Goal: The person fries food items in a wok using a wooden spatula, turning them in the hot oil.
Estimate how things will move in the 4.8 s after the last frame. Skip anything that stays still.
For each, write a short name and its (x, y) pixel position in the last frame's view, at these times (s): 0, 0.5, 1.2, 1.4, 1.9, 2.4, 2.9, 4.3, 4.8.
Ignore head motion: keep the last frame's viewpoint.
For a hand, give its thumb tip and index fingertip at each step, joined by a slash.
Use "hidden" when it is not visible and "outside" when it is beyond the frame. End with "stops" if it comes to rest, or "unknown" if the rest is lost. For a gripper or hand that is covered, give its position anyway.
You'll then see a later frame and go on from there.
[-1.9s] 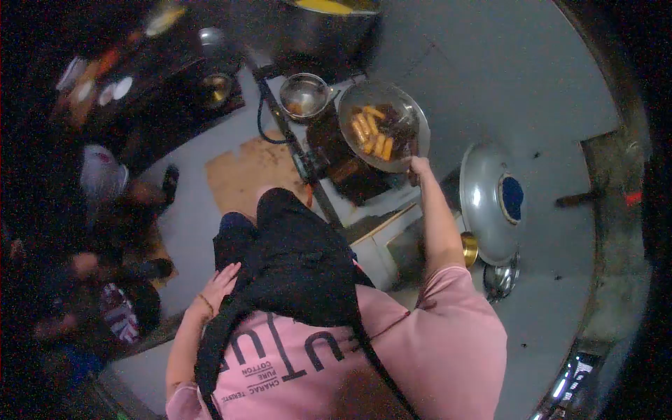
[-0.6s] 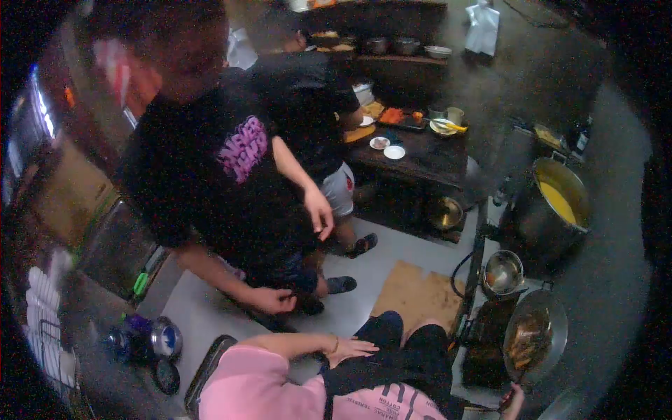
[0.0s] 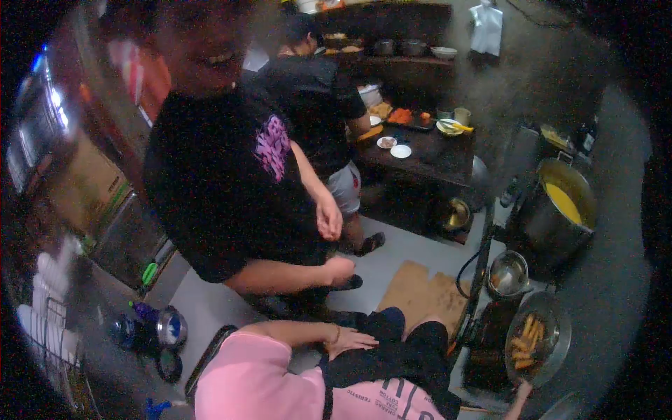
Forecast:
right hand: (526, 371)/(524, 373) (517, 381)/(515, 382) (514, 375)/(513, 374) (513, 375)/(514, 372) (510, 381)/(512, 375) (510, 380)/(512, 377) (513, 374)/(516, 372) stops

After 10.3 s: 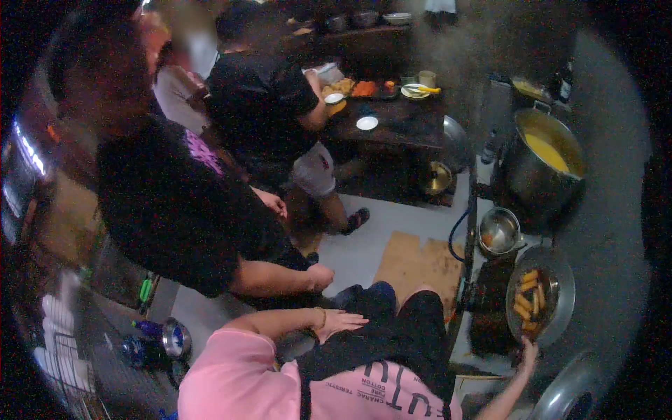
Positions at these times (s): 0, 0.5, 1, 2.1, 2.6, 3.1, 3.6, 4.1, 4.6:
wooden-handled spatula: (537, 329) (539, 330) (534, 336) (537, 331) (524, 326) (523, 321) (521, 322) (519, 328) (519, 330)
batch of golden fried rolls: (528, 299) (528, 299) (527, 302) (527, 315) (535, 306) (535, 296) stops
left hand: (318, 340)/(363, 325) (323, 332)/(359, 323) (328, 324)/(361, 318) (324, 355)/(365, 337) (325, 345)/(366, 327) (337, 337)/(379, 321) (341, 335)/(378, 323) (334, 342)/(376, 325) (334, 346)/(375, 330)
right hand: (524, 337)/(528, 337) (525, 340)/(528, 336) (515, 356)/(526, 349) (528, 332)/(532, 333) (498, 336)/(504, 340) (493, 335)/(498, 339) (490, 340)/(495, 343) (488, 344)/(493, 347) (485, 347)/(492, 350)

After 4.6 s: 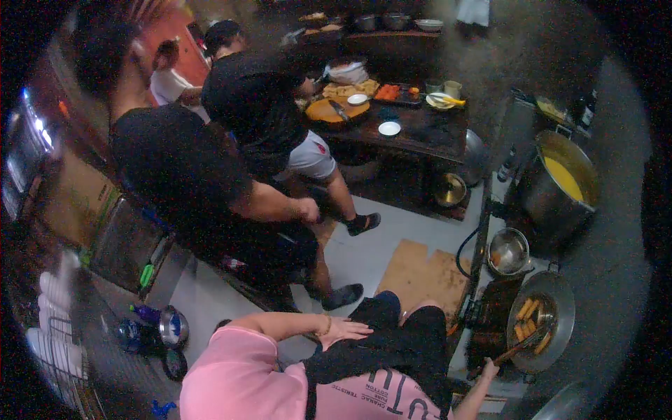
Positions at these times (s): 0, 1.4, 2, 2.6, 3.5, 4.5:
wooden-handled spatula: (514, 350) (528, 357) (516, 356) (519, 352) (527, 309) (541, 322)
batch of golden fried rolls: (528, 321) (528, 323) (519, 323) (518, 315) (528, 278) (541, 298)
left hand: (322, 347)/(367, 335) (329, 336)/(356, 332) (314, 346)/(356, 333) (316, 337)/(360, 323) (332, 300)/(361, 293) (369, 252)/(379, 246)
right hand: (478, 364)/(484, 367) (517, 356)/(520, 358) (499, 360)/(495, 361) (502, 355)/(499, 357) (514, 311)/(514, 315) (523, 330)/(526, 331)

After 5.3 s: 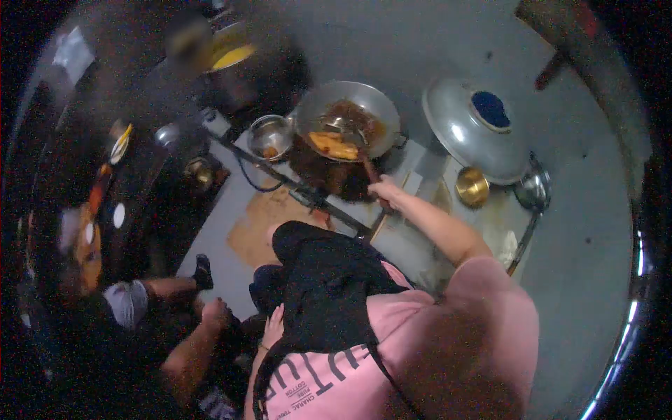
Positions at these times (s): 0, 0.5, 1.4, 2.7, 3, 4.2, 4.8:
wooden-handled spatula: (366, 162) (368, 160) (374, 118) (371, 127) (375, 129) stops
batch of golden fried rolls: (333, 145) (330, 153) (338, 109) (337, 125) stops
left hand: (268, 319)/(269, 307) (290, 355)/(285, 323) (287, 325)/(284, 304) (304, 354)/(289, 305) (306, 356)/(291, 308) (309, 362)/(294, 314) (305, 363)/(293, 314)
right hand: (369, 186)/(373, 179) (375, 185)/(376, 184) (376, 142)/(379, 140) (369, 147)/(376, 134) (374, 148)/(378, 137) (378, 154)/(383, 142) (378, 151)/(384, 139)

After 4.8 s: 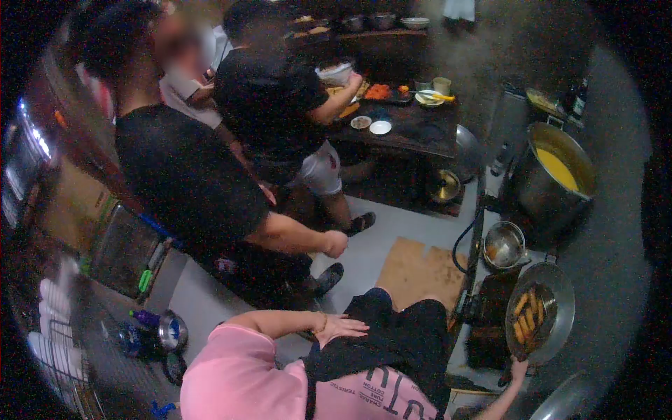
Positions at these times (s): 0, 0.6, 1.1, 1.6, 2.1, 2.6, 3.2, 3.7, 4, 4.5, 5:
wooden-handled spatula: (529, 345) (531, 342) (532, 340) (532, 339) (540, 329) (526, 331) (531, 338) (544, 322) (537, 326) (533, 326) (529, 321)
batch of golden fried rolls: (527, 316) (527, 316) (527, 316) (527, 316) (532, 303) (522, 298) (523, 296) (532, 291) (533, 290) (529, 289) (527, 298)
right hand: (513, 354)/(524, 354) (513, 351)/(526, 346) (513, 349)/(530, 342) (516, 348)/(531, 342) (521, 342)/(528, 338) (509, 347)/(511, 348) (515, 355)/(513, 358) (532, 335)/(531, 340) (524, 339)/(524, 343) (517, 352)/(515, 354) (513, 320)/(520, 322)

